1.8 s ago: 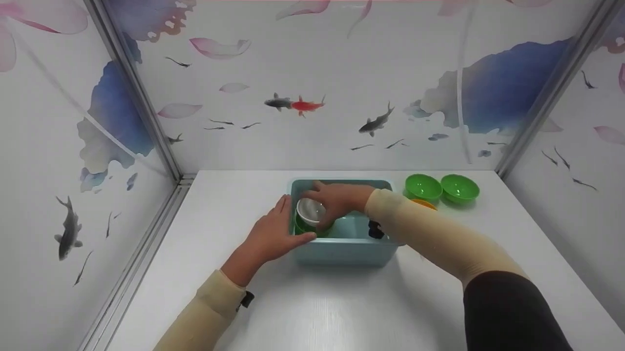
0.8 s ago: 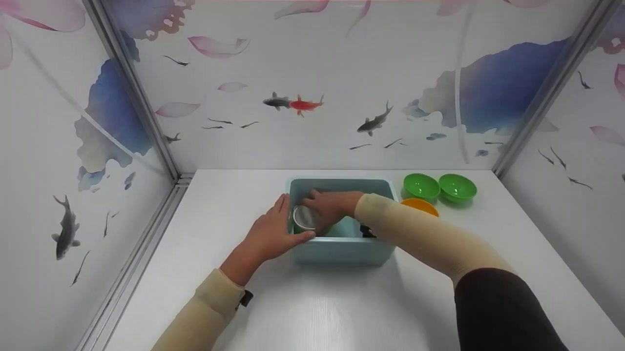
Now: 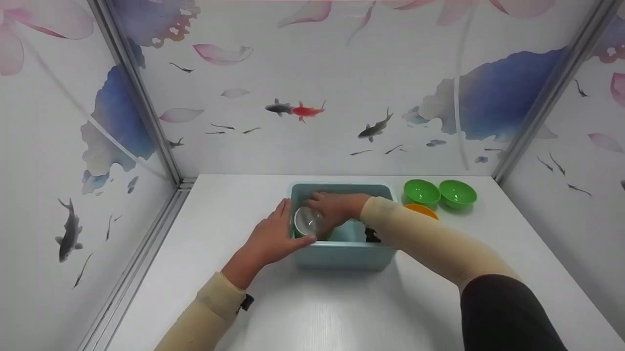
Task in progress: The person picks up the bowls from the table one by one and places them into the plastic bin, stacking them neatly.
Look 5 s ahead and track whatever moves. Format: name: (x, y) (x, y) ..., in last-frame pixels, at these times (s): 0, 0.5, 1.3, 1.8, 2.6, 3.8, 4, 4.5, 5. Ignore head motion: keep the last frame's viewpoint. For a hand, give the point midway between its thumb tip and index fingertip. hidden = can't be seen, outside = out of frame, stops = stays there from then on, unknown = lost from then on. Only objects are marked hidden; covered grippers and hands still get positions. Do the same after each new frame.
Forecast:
right hand: (312, 223) (318, 211) (385, 182) (422, 186) (426, 201) (411, 217) stops

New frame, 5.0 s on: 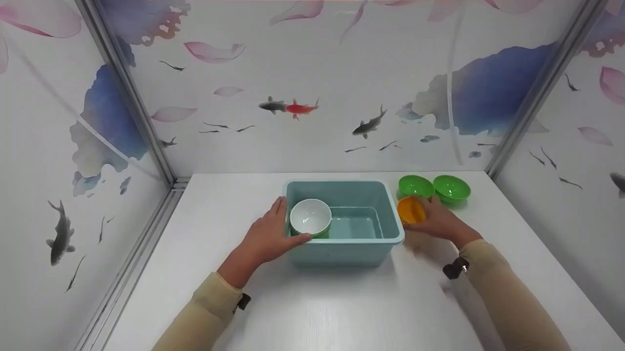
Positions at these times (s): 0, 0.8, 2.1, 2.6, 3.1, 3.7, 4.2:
orange bowl: (412, 212) (416, 189) (372, 183) (354, 187) (334, 189) (320, 188) (318, 187)
right hand: (408, 212) (413, 191) (370, 187) (351, 191) (332, 193) (319, 193) (317, 192)

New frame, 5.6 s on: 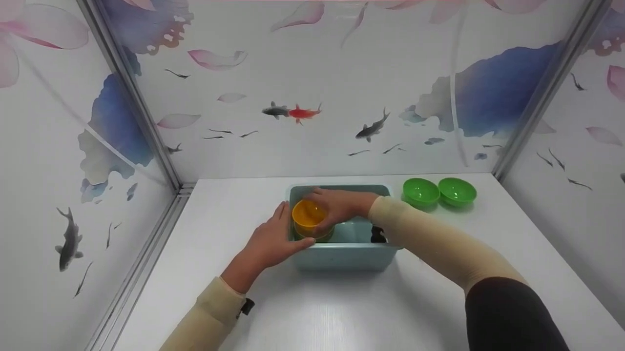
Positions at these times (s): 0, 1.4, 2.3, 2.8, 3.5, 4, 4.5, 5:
right hand: (312, 218) (315, 221) (361, 189) (409, 183) (442, 189) (455, 191) (463, 191) (463, 191)

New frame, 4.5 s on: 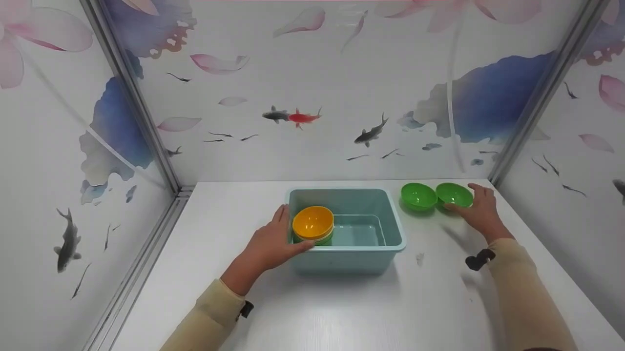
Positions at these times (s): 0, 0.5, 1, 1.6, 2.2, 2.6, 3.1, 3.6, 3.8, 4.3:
green bowl: (453, 197) (453, 195) (454, 195) (454, 194) (455, 196) (458, 195) (457, 187) (438, 180) (427, 177) (399, 175)
right hand: (460, 195) (460, 196) (459, 197) (459, 198) (461, 200) (463, 198) (462, 189) (444, 182) (432, 178) (404, 176)

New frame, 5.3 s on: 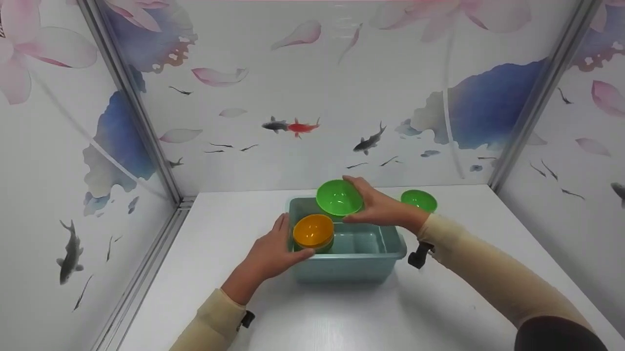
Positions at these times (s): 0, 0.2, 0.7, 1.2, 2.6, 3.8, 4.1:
green bowl: (339, 198) (331, 203) (321, 205) (314, 208) (311, 224) stops
right hand: (347, 200) (339, 204) (329, 207) (323, 208) (319, 223) (331, 210) (354, 197)

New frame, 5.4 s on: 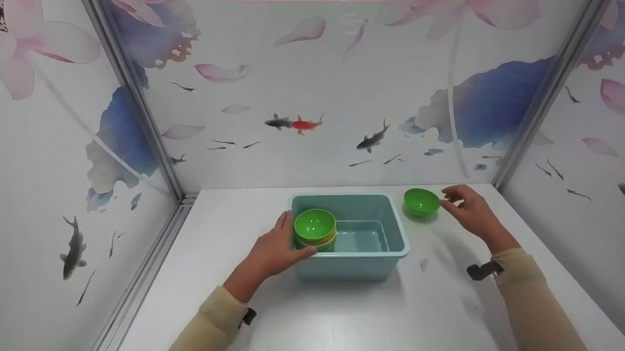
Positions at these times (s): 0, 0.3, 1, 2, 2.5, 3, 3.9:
green bowl: (421, 203) (421, 203) (420, 202) (418, 201) (420, 196) (419, 192) (403, 181)
right hand: (444, 198) (443, 197) (430, 202) (425, 202) (424, 197) (423, 192) (407, 183)

